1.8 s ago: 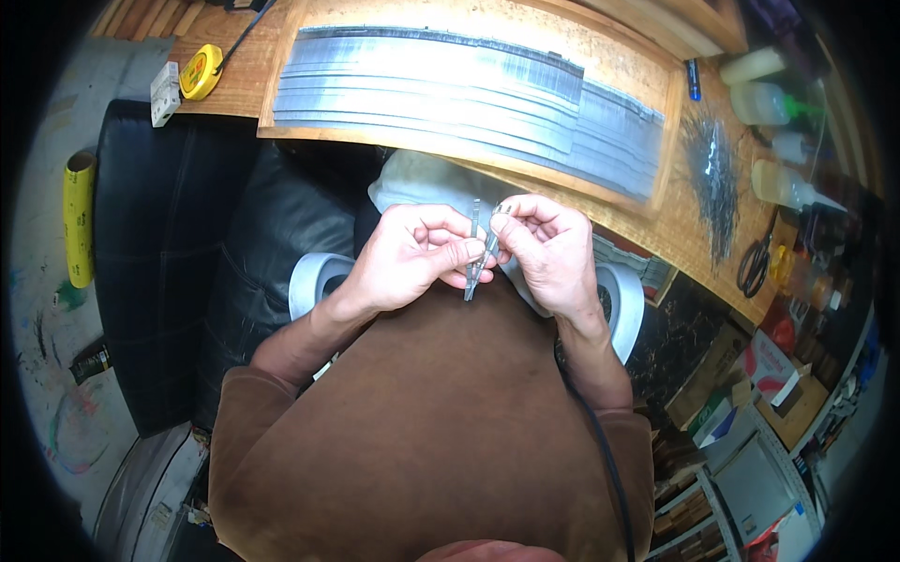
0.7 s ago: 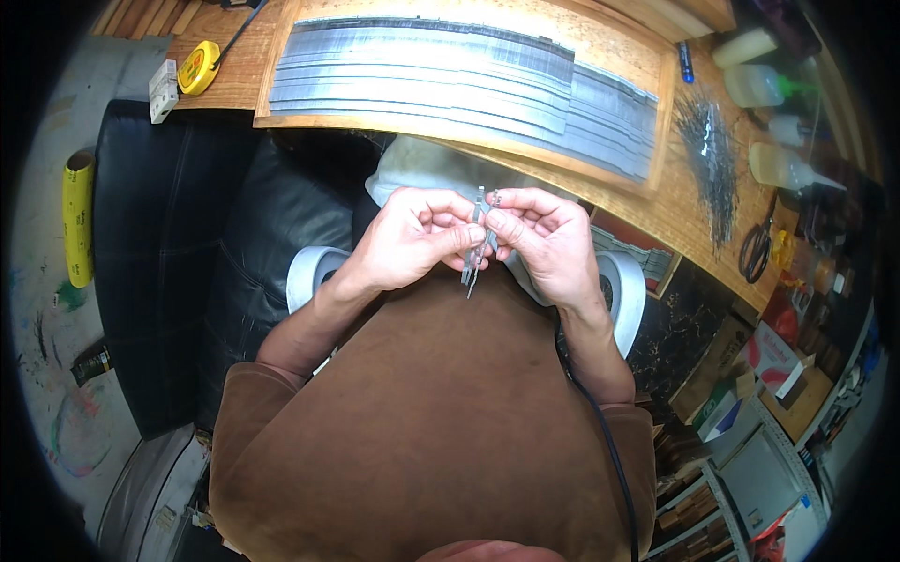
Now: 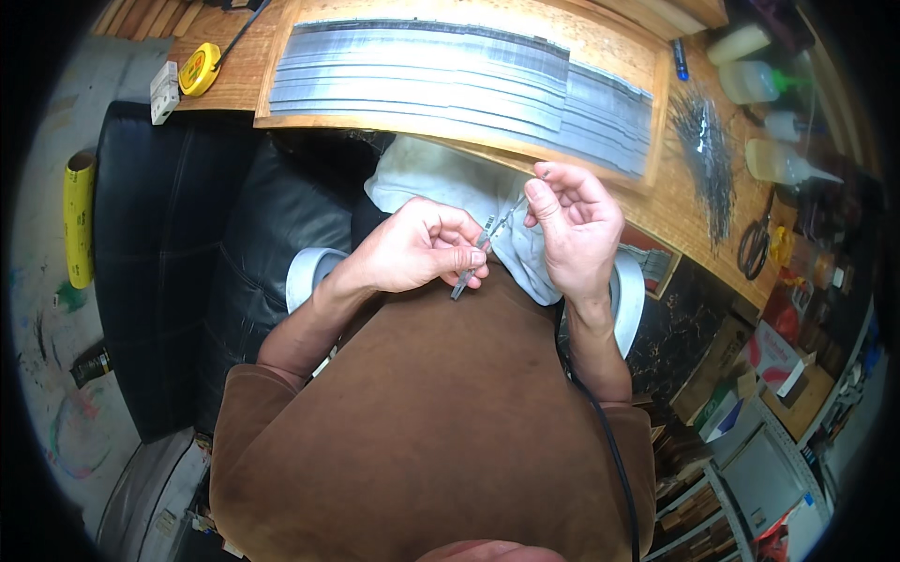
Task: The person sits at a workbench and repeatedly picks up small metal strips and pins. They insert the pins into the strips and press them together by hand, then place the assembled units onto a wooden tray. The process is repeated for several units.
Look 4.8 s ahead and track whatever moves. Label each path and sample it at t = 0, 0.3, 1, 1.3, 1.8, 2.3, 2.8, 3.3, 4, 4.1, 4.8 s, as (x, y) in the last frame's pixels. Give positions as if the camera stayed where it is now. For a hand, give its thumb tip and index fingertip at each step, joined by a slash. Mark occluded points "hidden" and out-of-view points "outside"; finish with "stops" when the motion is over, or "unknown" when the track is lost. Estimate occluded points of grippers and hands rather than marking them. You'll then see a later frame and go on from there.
stack of thin metal strips: (474, 256) (475, 260) (472, 253) (464, 261) (459, 257) (485, 248) (516, 219) (515, 218) (507, 259) stops
left hand: (484, 256)/(485, 254) (484, 264)/(487, 257) (481, 246)/(482, 248) (472, 262)/(468, 262) (470, 257)/(471, 255) (496, 238)/(499, 238) (522, 220)/(525, 205) (514, 246)/(524, 227) (508, 273)/(519, 268) stops
right hand: (528, 186)/(534, 169) (520, 190)/(526, 173) (495, 224)/(492, 223) (517, 196)/(512, 198) (523, 199)/(518, 201) (497, 218)/(505, 215) (492, 272)/(493, 252) (494, 269)/(492, 259) (506, 279)/(504, 272) stops

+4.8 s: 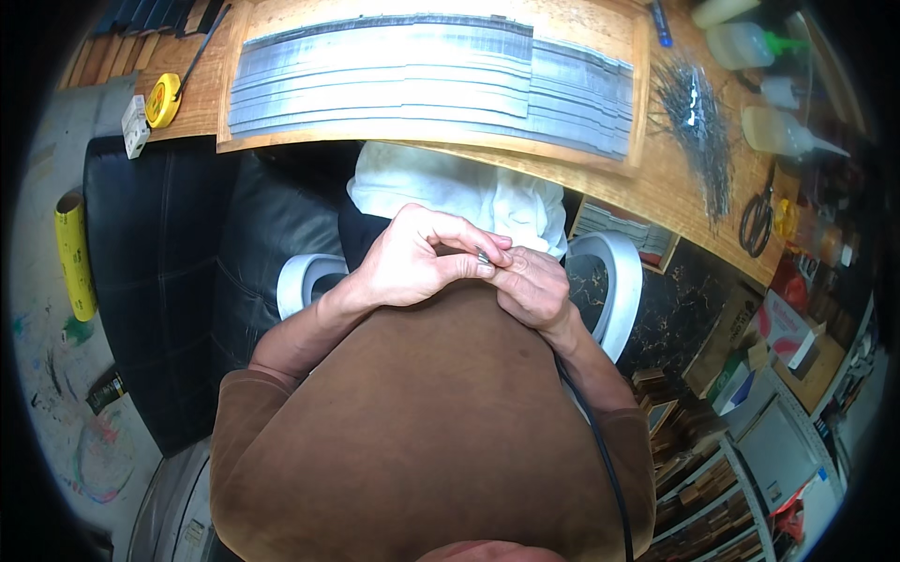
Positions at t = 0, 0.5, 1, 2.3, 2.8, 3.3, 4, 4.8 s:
stack of thin metal strips: (482, 259) (486, 254) (488, 249) (481, 205) (470, 231) (471, 250) stops
left hand: (488, 267)/(501, 258) (490, 267)/(497, 252) (488, 262)/(496, 249) (485, 199)/(489, 186) (479, 218)/(485, 213) (477, 234)/(487, 228) (475, 236)/(482, 229) (473, 239)/(480, 230)
right hand: (490, 271)/(486, 267) (488, 268)/(481, 266) (484, 269)/(477, 266) (464, 262)/(459, 249) (490, 223)/(494, 204) (479, 220)/(478, 193) (477, 222)/(482, 198) (478, 226)/(483, 202)

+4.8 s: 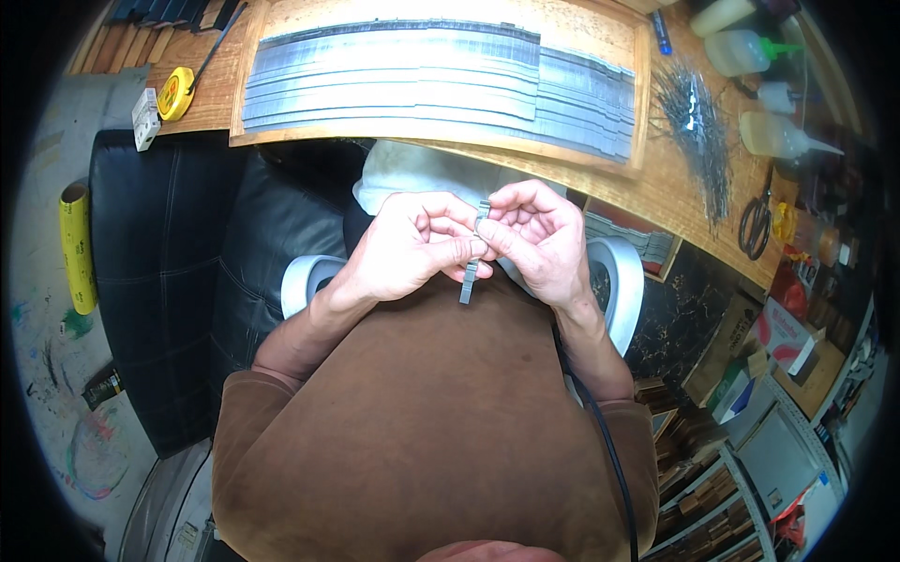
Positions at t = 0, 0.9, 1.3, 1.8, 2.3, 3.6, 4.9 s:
stack of thin metal strips: (475, 253) (460, 210) (457, 208) (456, 230) stops
left hand: (481, 238)/(487, 230) (463, 195)/(470, 183) (458, 192)/(464, 180) unknown
right hand: (485, 225)/(491, 202) (466, 178)/(472, 150) (463, 174)/(467, 146) (463, 192)/(465, 167) (465, 195)/(465, 168) (473, 198)/(474, 174) (483, 187)/(467, 166)

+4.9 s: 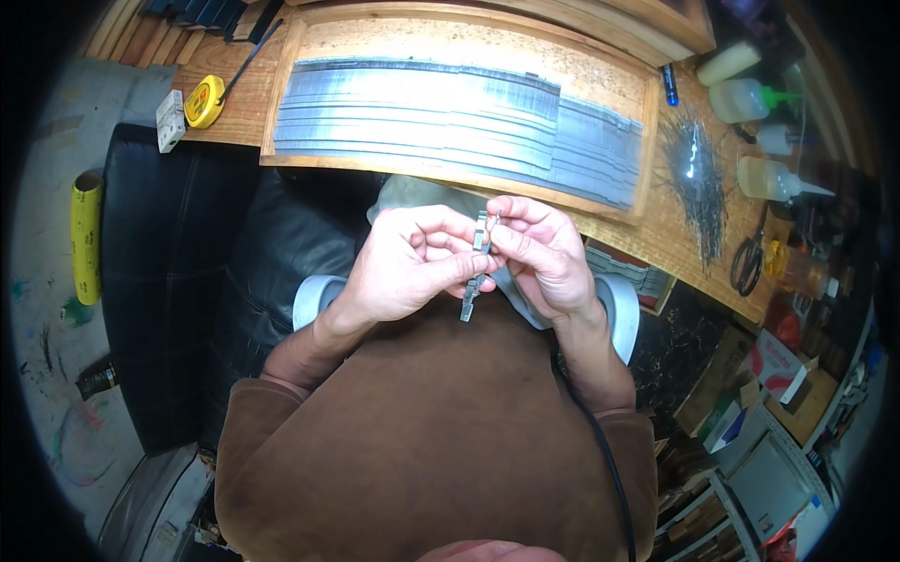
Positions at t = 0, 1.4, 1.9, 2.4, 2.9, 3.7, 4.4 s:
stack of thin metal strips: (475, 266) (467, 234) (484, 269) (482, 258) (510, 251) stops
left hand: (485, 256)/(490, 241) (466, 227)/(470, 213) (490, 285)/(501, 272) (488, 283)/(497, 272) (503, 278)/(511, 252) (506, 241)/(504, 223) (511, 241)/(516, 203)
right hand: (499, 228)/(485, 207) (471, 305)/(476, 291) (490, 287)/(482, 281) (488, 290)/(482, 284) (479, 302)/(479, 292) (506, 294)/(507, 282) (674, 290)/(622, 239)

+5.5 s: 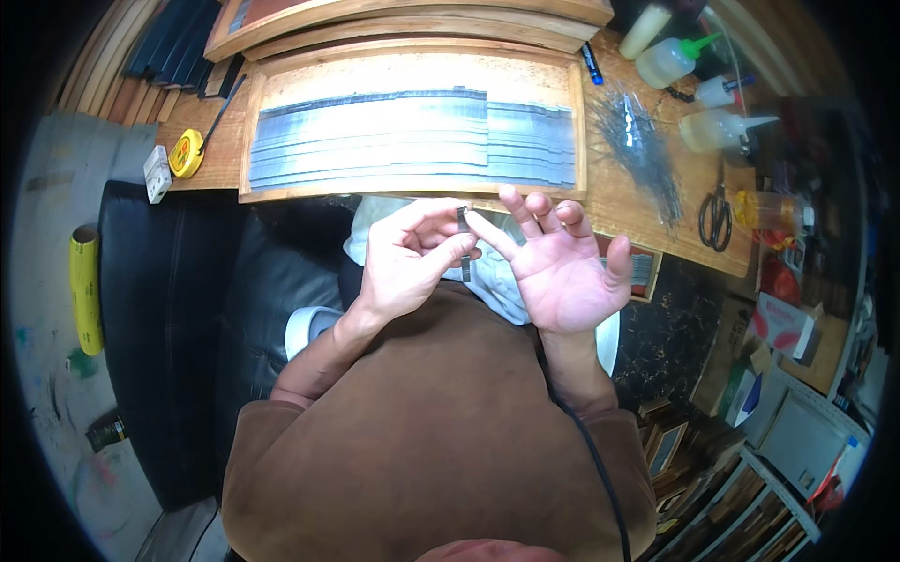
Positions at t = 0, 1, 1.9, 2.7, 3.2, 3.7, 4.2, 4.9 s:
stack of thin metal strips: (464, 244) (477, 260) (474, 225) (443, 254) (443, 253) hidden hidden hidden
left hand: (468, 238)/(466, 206) (483, 251)/(480, 220) (473, 224)/(484, 208) (446, 258)/(453, 245) stops
right hand: (631, 248)/(569, 216) (636, 254)/(587, 219) (473, 221)/(480, 213) (447, 259)/(449, 247) stops

